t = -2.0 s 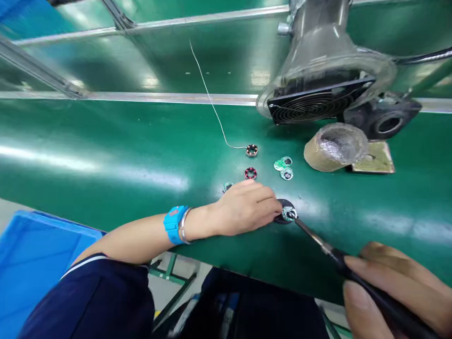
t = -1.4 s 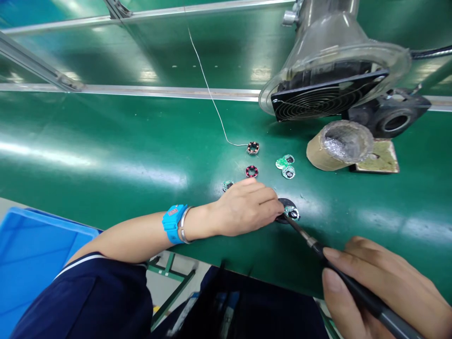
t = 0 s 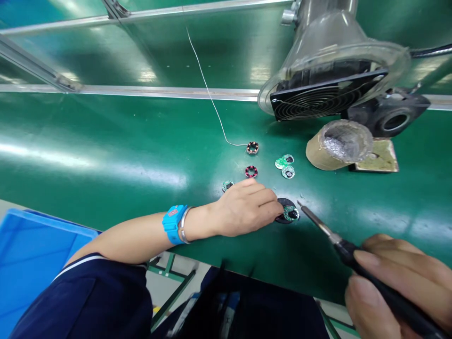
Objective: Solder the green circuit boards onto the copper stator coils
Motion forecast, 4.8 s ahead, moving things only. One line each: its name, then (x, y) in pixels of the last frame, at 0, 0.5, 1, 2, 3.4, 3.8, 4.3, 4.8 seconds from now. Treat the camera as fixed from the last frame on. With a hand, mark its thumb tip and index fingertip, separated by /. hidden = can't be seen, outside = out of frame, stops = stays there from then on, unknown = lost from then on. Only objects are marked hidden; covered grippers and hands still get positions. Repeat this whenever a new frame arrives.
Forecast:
soldering iron: (343, 258) (335, 238) (331, 249) (378, 273) (355, 253) (333, 244) (334, 256) hidden
left hand: (279, 213)/(275, 210) (281, 217)/(277, 213) (292, 221)/(279, 219) (276, 215)/(276, 216) (286, 228)/(288, 202) (283, 220)/(287, 203) (287, 217)/(280, 216) (276, 218)/(277, 220)

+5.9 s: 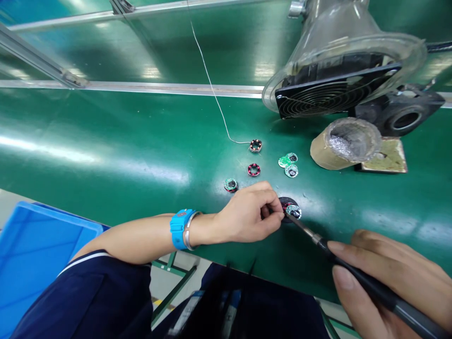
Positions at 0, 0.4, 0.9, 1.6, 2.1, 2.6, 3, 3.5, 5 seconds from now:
soldering iron: (371, 285) (389, 290) (331, 246) (344, 241) (338, 238) (330, 241) (324, 241) (319, 234) (332, 242)
black round fixture: (287, 209) (287, 209) (287, 209) (287, 209) (298, 215) (289, 212) (287, 212) (284, 210) (293, 214)
stator coil with green board attached: (293, 211) (292, 212) (293, 215) (299, 217) (298, 211) (272, 217) (218, 186) (183, 89) (184, 47)
stator coil with green board attached: (231, 185) (231, 185) (231, 185) (231, 185) (231, 185) (231, 185) (231, 185) (194, 92) (192, 42)
copper stator coil: (256, 145) (256, 145) (256, 145) (256, 145) (256, 145) (256, 145) (256, 145) (256, 145) (291, 213)
left hand: (280, 217)/(278, 218) (278, 217)/(278, 218) (279, 216)/(279, 217) (288, 218)/(287, 209) (291, 222)/(287, 219) (251, 222)/(245, 217) (222, 197)/(220, 175) (200, 105)/(200, 96) (286, 212)/(293, 200)
right hand: (345, 258)/(327, 253) (357, 272)/(339, 253) (299, 220)/(294, 208) (301, 219)/(307, 204) (299, 220)/(299, 202) (306, 223)/(297, 208) (302, 226)/(294, 209) (298, 224)/(290, 206) (302, 220)/(305, 201)

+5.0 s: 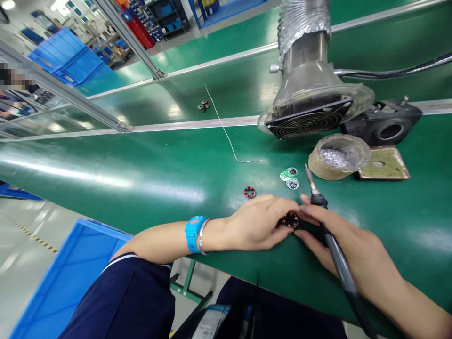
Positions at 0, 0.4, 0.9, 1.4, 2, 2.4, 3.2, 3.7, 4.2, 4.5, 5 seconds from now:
soldering iron: (333, 248) (334, 247) (323, 243) (362, 237) (346, 253) (335, 257) (328, 248) (331, 246) (331, 250) (331, 258) (360, 270)
black round fixture: (295, 222) (293, 222) (291, 219) (291, 221) (291, 221) (291, 221) (282, 221) (288, 219) stops
round green circuit board: (285, 175) (285, 175) (285, 175) (285, 179) (298, 215) (292, 219) stops
left hand: (287, 220)/(293, 208) (287, 226)/(296, 223) (266, 205)/(274, 208) (283, 183)/(284, 176) (285, 216)/(292, 215) (291, 221)/(284, 223) (284, 227)/(292, 195) (280, 221)/(285, 224) (288, 225)/(284, 225) (284, 221)/(283, 222) (277, 220)/(280, 222)
right hand: (305, 229)/(303, 209) (304, 230)/(302, 213) (297, 225)/(294, 210) (317, 217)/(326, 199) (303, 223)/(308, 211) (297, 228)/(295, 221) (295, 232)/(294, 216) (300, 227)/(292, 212) (301, 227)/(291, 216) (301, 232)/(289, 222) (337, 251)/(323, 222)

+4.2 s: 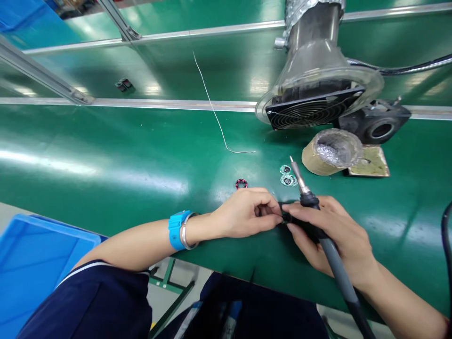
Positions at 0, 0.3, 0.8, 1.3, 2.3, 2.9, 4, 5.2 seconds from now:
soldering iron: (328, 247) (326, 255) (363, 271) (340, 274) hidden (323, 244) (364, 258) hidden
left hand: (281, 221)/(277, 220) (277, 216)/(276, 217) (270, 215)/(272, 217) (270, 214)/(272, 217) (269, 215)/(272, 218) (279, 222)/(279, 223) (272, 217)/(270, 220) (271, 218)/(270, 221)
right hand: (295, 223)/(289, 213) (294, 228)/(287, 219) (334, 248)/(329, 222) (322, 256)/(310, 246) unknown

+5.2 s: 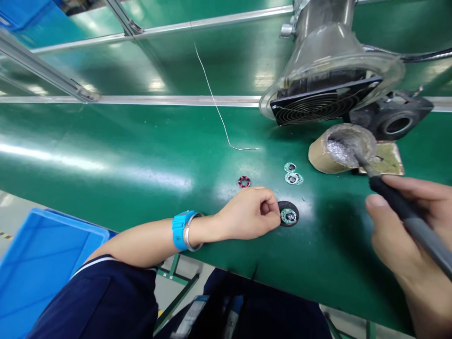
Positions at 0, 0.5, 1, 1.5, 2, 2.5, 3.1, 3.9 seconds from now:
soldering iron: hidden (410, 256) (326, 244) (328, 242) (320, 258) (336, 258) (364, 258) (363, 259)
left hand: (274, 218)/(273, 220) (283, 230)/(280, 209) (282, 222)/(288, 208) (288, 220)/(282, 219) (281, 216)/(277, 217) (275, 215)/(274, 218) stops

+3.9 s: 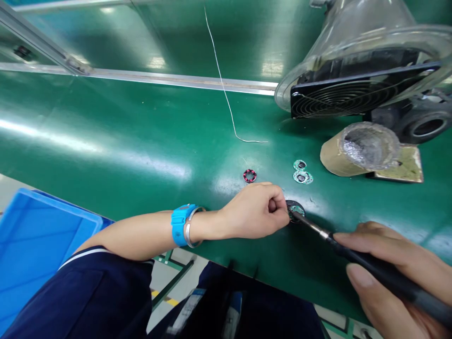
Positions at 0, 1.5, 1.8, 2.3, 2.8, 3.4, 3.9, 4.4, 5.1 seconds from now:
soldering iron: (383, 274) (352, 252) (360, 250) (348, 248) (346, 248) (343, 256) (346, 254) (347, 255) (356, 257)
black round fixture: (294, 212) (294, 212) (294, 212) (294, 212) (304, 222) (294, 217) (294, 215) (295, 218) (296, 218)
copper stator coil: hidden (294, 216) (300, 217) (291, 216) (300, 220) (222, 172) stops
red copper stator coil: (249, 175) (249, 175) (249, 175) (249, 175) (249, 175) (249, 175) (282, 204) (294, 219) (300, 217)
round green circuit board: (297, 213) (307, 220) (315, 221) (299, 217) (300, 218) (222, 169) stops
left hand: (281, 214)/(280, 218) (284, 218)/(284, 218) (297, 221)/(299, 217) (286, 217)/(289, 213) (293, 222)/(284, 220) (223, 176)/(215, 168) (283, 210)/(294, 190) (295, 226)/(301, 223) (287, 226)/(290, 229)
right hand: (355, 260)/(340, 245) (306, 223)/(310, 208) (313, 226)/(320, 208) (301, 225)/(307, 207) (301, 227)/(307, 204) (307, 233)/(307, 213) (315, 228)/(314, 210) (319, 226)/(317, 209) (318, 225)/(321, 207)

